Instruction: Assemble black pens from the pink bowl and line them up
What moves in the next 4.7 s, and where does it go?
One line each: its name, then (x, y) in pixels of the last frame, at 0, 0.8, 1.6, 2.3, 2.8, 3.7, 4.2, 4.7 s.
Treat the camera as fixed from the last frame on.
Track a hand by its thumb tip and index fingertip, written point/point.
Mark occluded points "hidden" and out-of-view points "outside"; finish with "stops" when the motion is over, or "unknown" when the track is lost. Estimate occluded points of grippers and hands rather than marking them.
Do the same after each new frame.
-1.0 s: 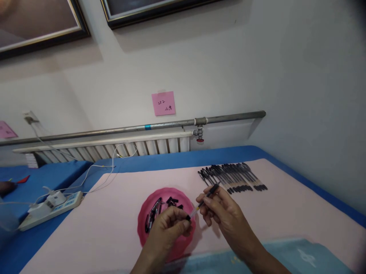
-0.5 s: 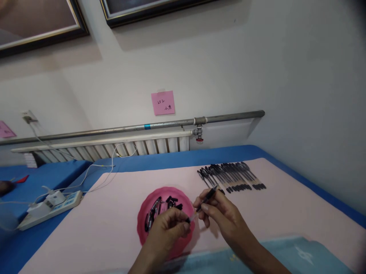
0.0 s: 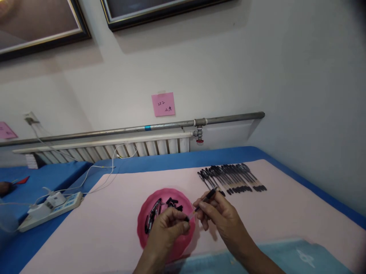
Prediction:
black pen with clear barrel: (202, 202) (202, 203) (201, 204) (207, 202) (209, 209) (207, 211) stops
left hand: (190, 224)/(184, 220) (185, 209)/(188, 214) (188, 215)/(187, 218) (175, 205)/(178, 214) (155, 209)/(159, 211) (175, 214)/(183, 213) unknown
right hand: (200, 200)/(201, 203) (202, 196)/(203, 201) (201, 197)/(203, 202) (207, 191)/(210, 198) (204, 194)/(210, 203) (201, 197)/(206, 205) stops

